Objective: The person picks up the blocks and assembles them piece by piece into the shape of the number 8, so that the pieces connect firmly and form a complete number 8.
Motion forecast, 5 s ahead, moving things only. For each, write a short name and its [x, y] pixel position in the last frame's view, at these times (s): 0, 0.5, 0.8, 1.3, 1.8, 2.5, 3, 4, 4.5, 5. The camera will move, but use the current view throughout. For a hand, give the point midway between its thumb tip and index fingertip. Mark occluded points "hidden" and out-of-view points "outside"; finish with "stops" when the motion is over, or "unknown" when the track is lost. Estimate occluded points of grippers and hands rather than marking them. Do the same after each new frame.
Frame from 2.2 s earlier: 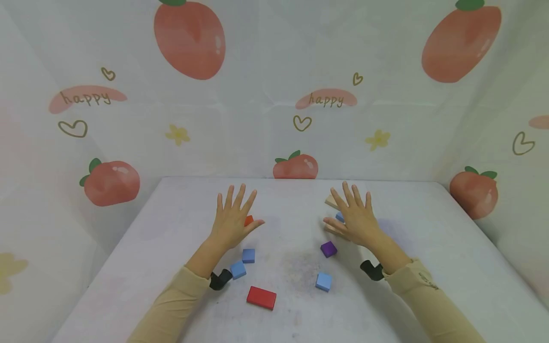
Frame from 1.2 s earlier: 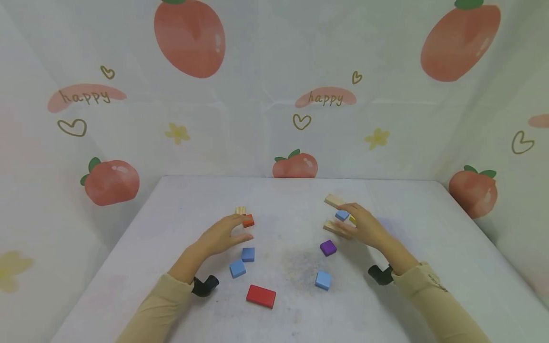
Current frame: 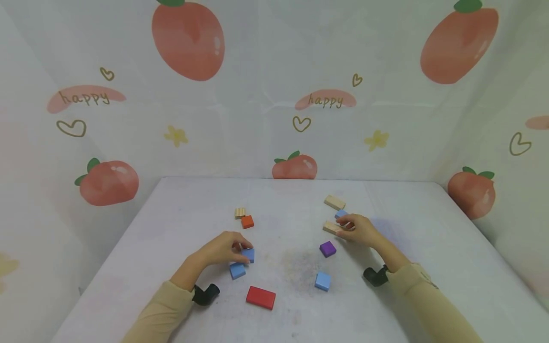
long natural wooden block: [335, 230] [335, 230] [335, 230] [333, 228] [326, 227] [314, 229] [306, 230] [300, 232] stops
right hand: [334, 230] [336, 232] [336, 233] [334, 230] [328, 227] [315, 229] [304, 230] [300, 233] stops

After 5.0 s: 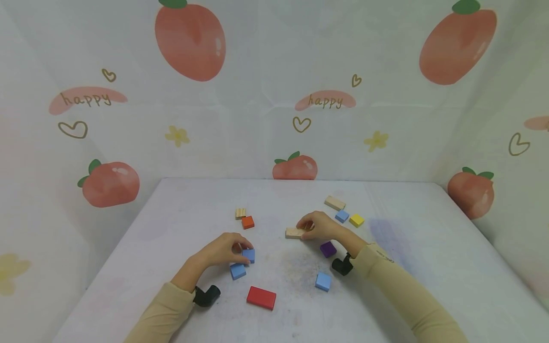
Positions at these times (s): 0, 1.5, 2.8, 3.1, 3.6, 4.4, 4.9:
blue square block: [249, 256] [251, 253] [268, 233] [273, 226] [278, 222] stops
left hand: [247, 259] [250, 256] [266, 235] [271, 228] [277, 224] stops

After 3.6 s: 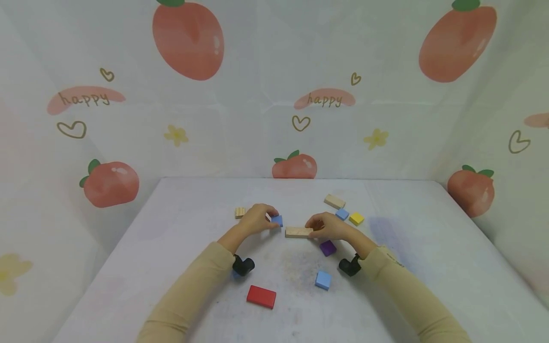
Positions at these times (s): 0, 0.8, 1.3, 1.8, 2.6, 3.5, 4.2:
left hand: [276, 223] [279, 224] [280, 225] [281, 225] [280, 224] [260, 227] [247, 246]

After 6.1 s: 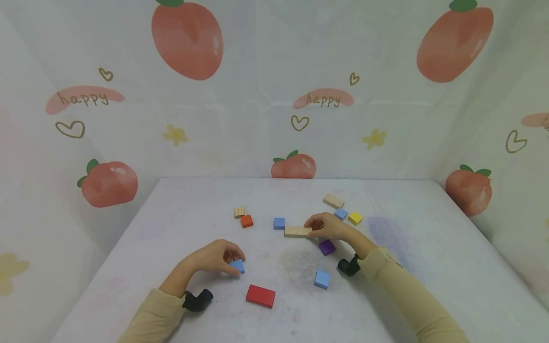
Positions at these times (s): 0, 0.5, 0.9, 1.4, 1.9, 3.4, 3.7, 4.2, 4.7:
blue square block: [238, 267] [239, 263] [244, 257] [254, 250] [260, 249] [274, 242] stops
left hand: [238, 271] [240, 266] [246, 259] [256, 252] [262, 250] [276, 244] stops

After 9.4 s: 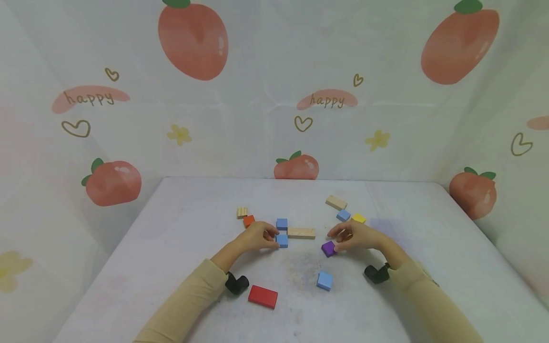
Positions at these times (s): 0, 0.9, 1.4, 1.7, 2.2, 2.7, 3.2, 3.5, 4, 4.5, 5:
purple square block: [329, 249] [329, 249] [329, 249] [328, 248] [328, 245] [326, 237] [323, 230] [322, 228] [320, 225] stops
right hand: [330, 246] [331, 250] [331, 251] [331, 250] [330, 247] [328, 240] [326, 233] [323, 230] [322, 228] stops

